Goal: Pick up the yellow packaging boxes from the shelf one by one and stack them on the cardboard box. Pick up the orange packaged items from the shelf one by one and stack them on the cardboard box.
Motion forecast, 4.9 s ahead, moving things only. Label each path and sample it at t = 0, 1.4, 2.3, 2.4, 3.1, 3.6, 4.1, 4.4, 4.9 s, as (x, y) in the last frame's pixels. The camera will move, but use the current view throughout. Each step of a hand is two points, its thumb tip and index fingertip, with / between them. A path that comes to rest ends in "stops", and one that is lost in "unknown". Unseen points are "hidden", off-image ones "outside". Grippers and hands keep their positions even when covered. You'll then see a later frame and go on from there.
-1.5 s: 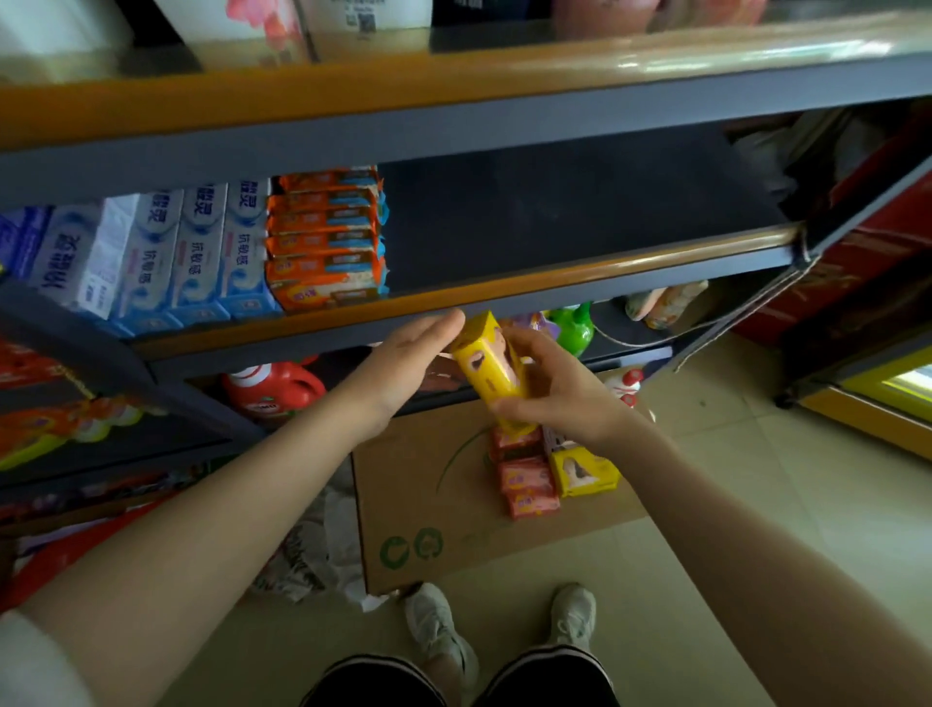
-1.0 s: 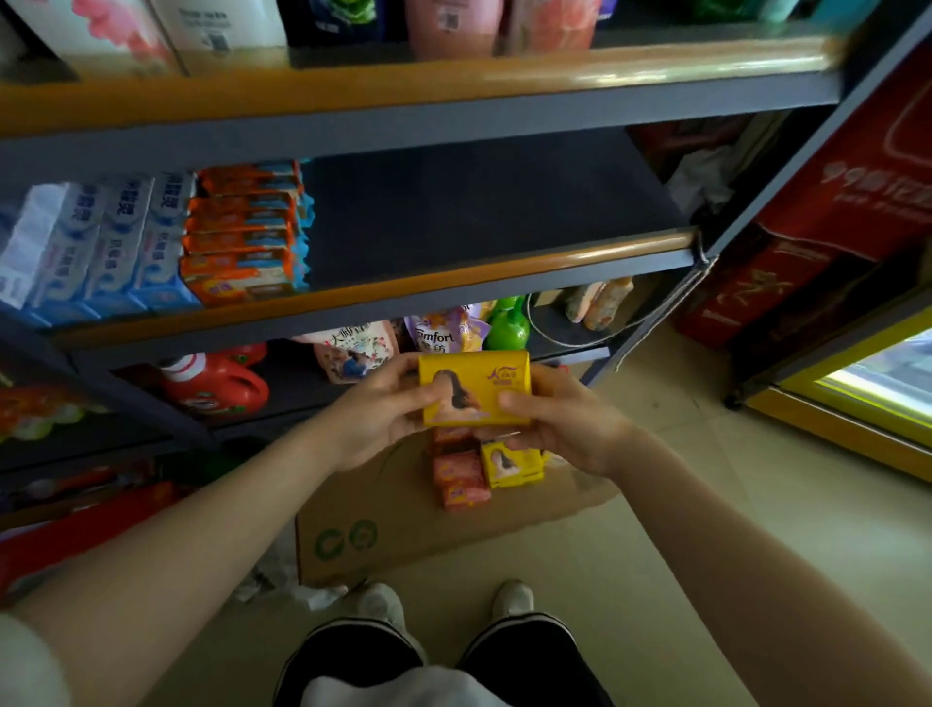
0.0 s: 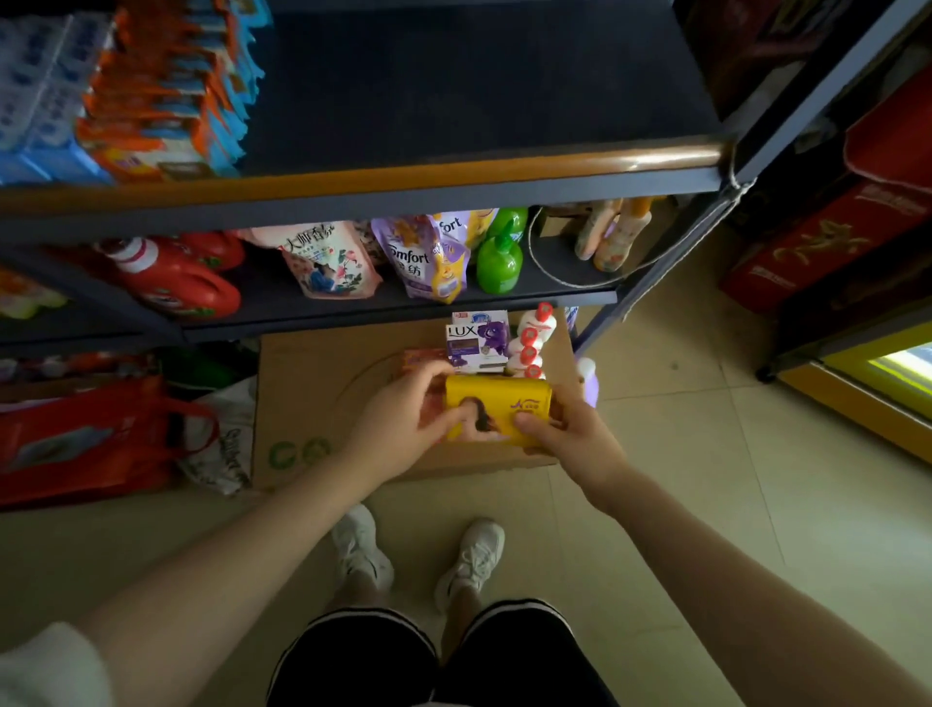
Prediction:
yellow soap box: (498, 408) (472, 447) stops
orange and blue soap pack: (153, 149) (153, 149) (201, 148) (192, 145) (123, 176) (231, 290) (296, 334) (326, 354) (339, 355)
left hand: (465, 408)/(455, 369) (292, 298)/(287, 262) (146, 247)/(131, 178) (142, 236)/(123, 165) (101, 175)/(85, 147) (227, 273)/(253, 285) (238, 322)/(238, 290) (213, 317)/(226, 305) (168, 255)/(184, 242)
right hand: (513, 417)/(518, 393) (354, 298)/(351, 304) (218, 156)/(219, 111) (204, 147)/(201, 96) (143, 175)/(151, 162) (238, 210)/(251, 256) (311, 345)/(306, 318) (343, 352)/(338, 344) (326, 340)/(335, 319)

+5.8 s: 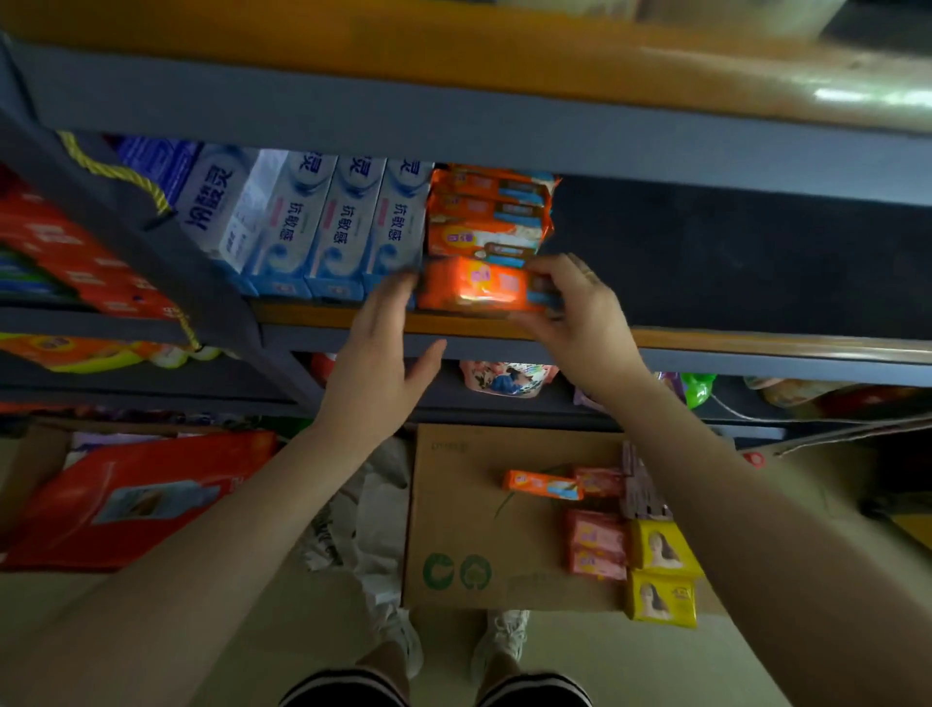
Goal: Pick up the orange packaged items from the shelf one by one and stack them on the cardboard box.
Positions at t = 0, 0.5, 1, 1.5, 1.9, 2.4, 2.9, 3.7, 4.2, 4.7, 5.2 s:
orange and blue soap pack: (488, 286) (512, 374) (534, 428) (596, 479) (573, 486) (542, 522) (520, 508) (542, 459) (540, 449) stops
left hand: (443, 334)/(412, 265) (486, 387)/(477, 326) (538, 483)/(537, 382) (547, 526)/(548, 461) (547, 474)/(562, 488) (532, 522)/(525, 490) (497, 534)/(496, 505) (534, 436)/(529, 420) (531, 465)/(512, 447) (492, 427)/(496, 398) (397, 338)/(394, 259)
right hand: (512, 313)/(522, 267) (525, 419)/(541, 383) (569, 442)/(577, 418) (600, 498)/(628, 447) (645, 417)/(628, 447) (613, 488)/(603, 476) (542, 478)/(539, 453) (579, 447)/(571, 441) (591, 452)/(581, 448) (579, 354)/(563, 352) (505, 250)/(509, 201)

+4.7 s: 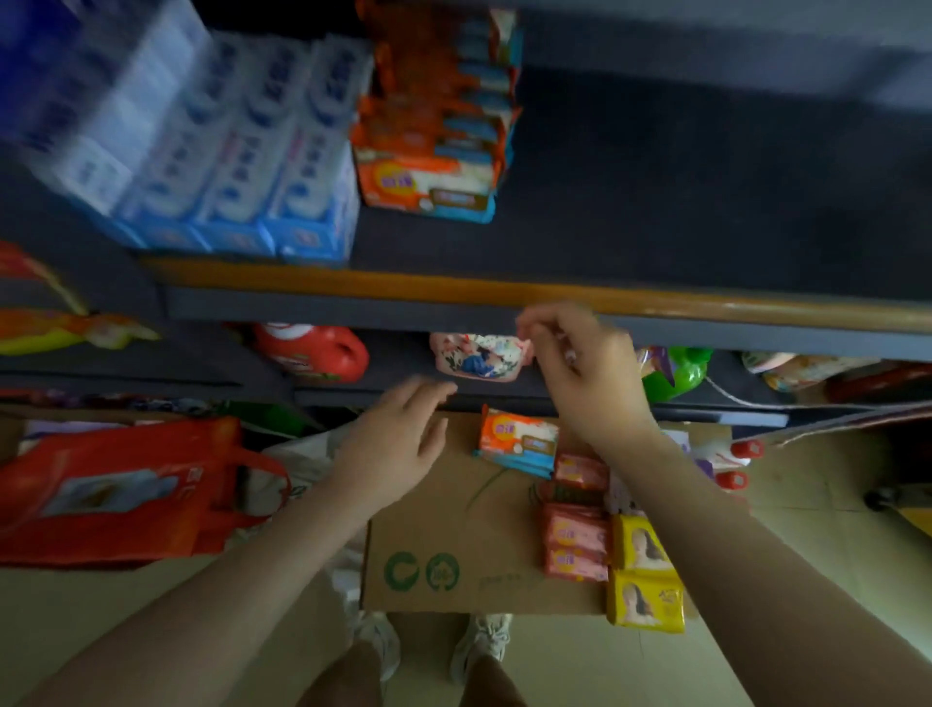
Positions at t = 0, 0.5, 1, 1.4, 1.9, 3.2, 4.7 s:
orange and blue soap pack: (430, 181) (410, 179) (396, 250) (311, 321) (377, 394) (497, 486) (508, 484)
orange and blue soap pack: (433, 140) (433, 140) (433, 140) (433, 140) (433, 140) hidden (408, 148)
left hand: (444, 411)/(451, 378) (325, 305)/(315, 207) (337, 267)/(314, 178) (279, 315)/(269, 249) (331, 357)/(349, 338) (434, 468)/(442, 470) (336, 299)/(323, 194)
right hand: (538, 321)/(520, 320) (454, 199)/(458, 140) (420, 270)/(435, 217) (346, 348)/(342, 310) (373, 369)/(405, 360) (507, 497)/(513, 480) (471, 183)/(471, 123)

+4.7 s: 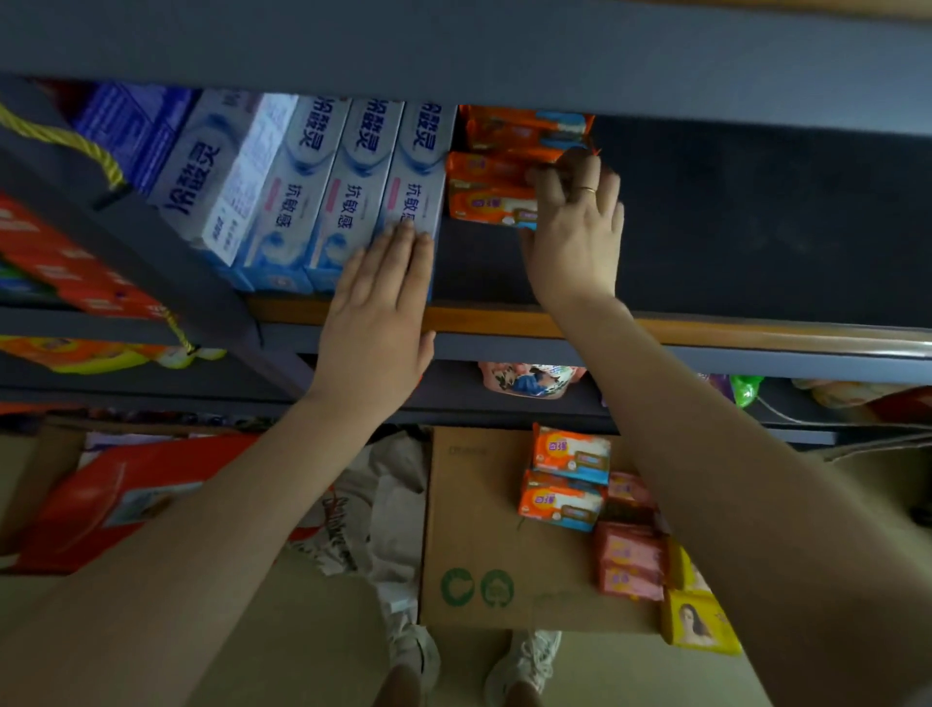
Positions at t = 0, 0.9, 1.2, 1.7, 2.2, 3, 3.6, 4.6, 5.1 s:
orange and blue soap pack: (495, 192) (532, 369) (570, 440) (622, 497) (596, 577) (544, 529) (562, 540) stops
orange and blue soap pack: (521, 141) (521, 141) (521, 141) (521, 141) (521, 141) (521, 141) (521, 141) (545, 312) (570, 461)
left hand: (418, 333)/(414, 238) (497, 375)/(501, 300) (530, 398)/(520, 353) (558, 468)/(566, 507) (577, 569)/(569, 524) (499, 484)/(508, 472) (462, 335)/(453, 209) (537, 344)/(509, 248) (531, 412)/(527, 397)
right hand: (546, 220)/(548, 164) (550, 402)/(552, 354) (592, 453)/(593, 424) (710, 432)/(670, 482) (593, 594)/(591, 560) (571, 538)/(569, 514) (556, 252)/(551, 219) (582, 349)/(591, 292) (611, 446)/(601, 449)

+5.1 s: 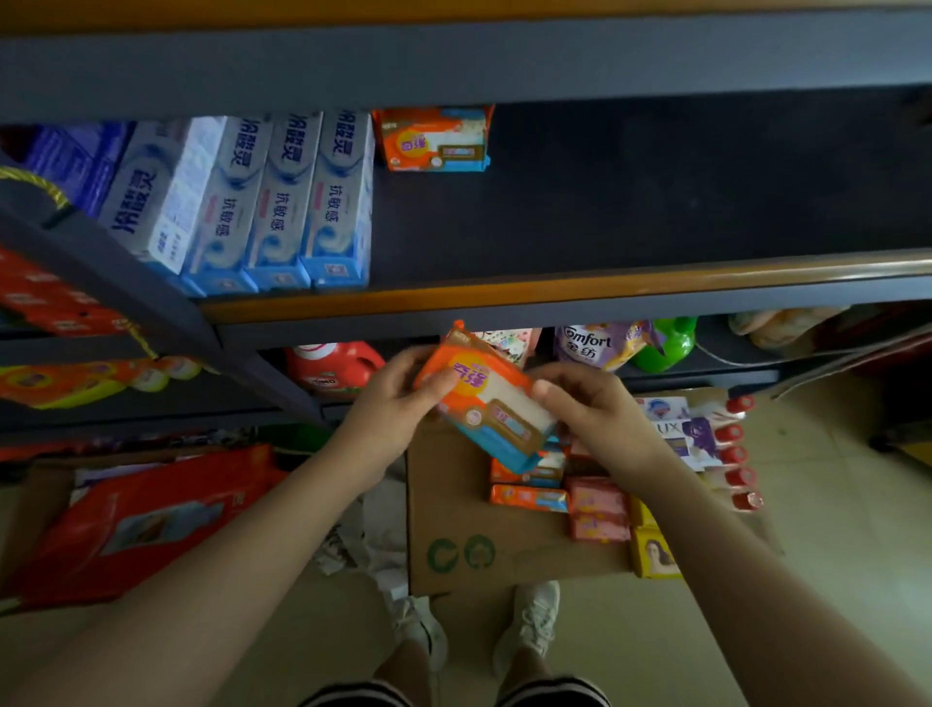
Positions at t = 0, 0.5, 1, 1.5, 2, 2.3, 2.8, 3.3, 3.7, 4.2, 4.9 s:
orange and blue soap pack: (488, 398) (523, 477) (518, 517) (522, 515) (531, 516) stops
orange and blue soap pack: (434, 143) (434, 143) (434, 143) (434, 143) (434, 143) (434, 143) (417, 141) (416, 172) (420, 192) (489, 303) (556, 422)
left hand: (458, 366)/(453, 354) (495, 449)/(495, 473) (500, 528)/(486, 496) (482, 514)/(477, 495) (449, 376)/(442, 354) (394, 319)/(363, 208) (389, 315)/(348, 199) (391, 315)/(348, 198) (394, 310)/(351, 192) (467, 328)/(456, 257) (504, 413)/(513, 413)
right hand: (526, 384)/(520, 389) (537, 422)/(540, 447) (542, 547)/(540, 510) (554, 547)/(553, 500) (505, 377)/(501, 380) (485, 225)/(467, 196) (476, 178)/(467, 115) (432, 203)/(454, 145) (437, 234)/(462, 182) (540, 329)/(506, 319) (648, 390)/(572, 418)

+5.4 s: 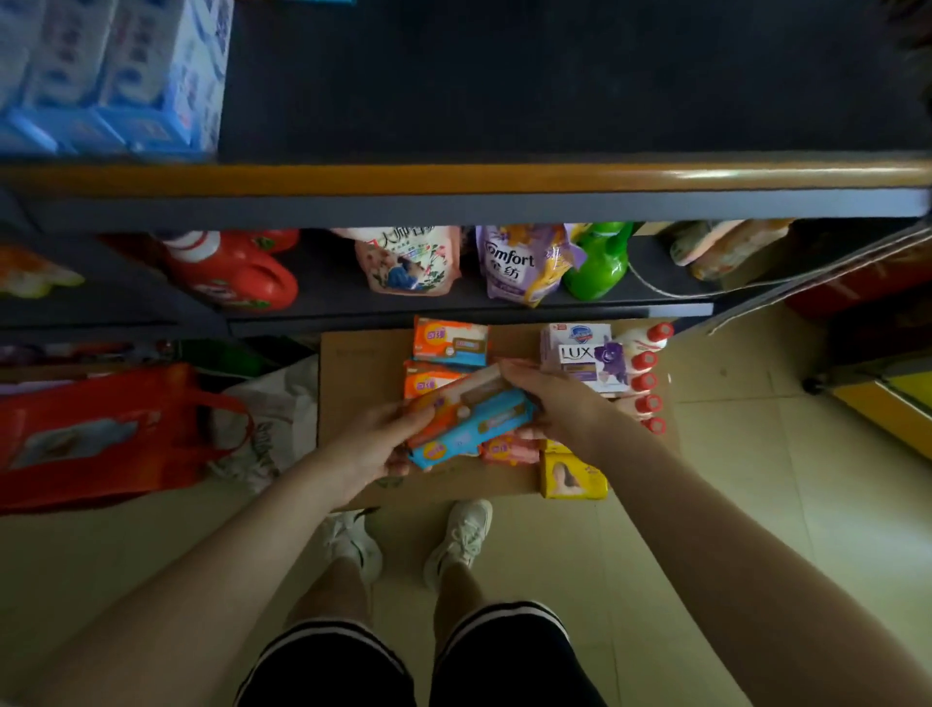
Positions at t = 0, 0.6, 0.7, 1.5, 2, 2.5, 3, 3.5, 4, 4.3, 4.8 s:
orange and blue soap pack: (469, 417) (424, 467) stops
orange and blue soap pack: outside outside outside outside outside outside outside (240, 55) (353, 222) (403, 285) (465, 383)
left hand: (437, 412)/(439, 417) (408, 476)/(398, 444) (409, 472)/(399, 443) (388, 412)/(382, 380) (279, 142)/(236, 55) (254, 121)/(209, 72) (256, 118)/(212, 67) (186, 41)/outside (338, 262)/(320, 196) (381, 264)/(389, 265) (443, 366)/(439, 404)
right hand: (496, 368)/(494, 380) (465, 449)/(468, 434) (471, 449)/(473, 430) (441, 386)/(438, 374) (385, 95)/(366, 73) outside outside (292, 86)/(315, 67) (400, 275)/(424, 230) (456, 262)/(450, 276) (505, 342)/(497, 380)

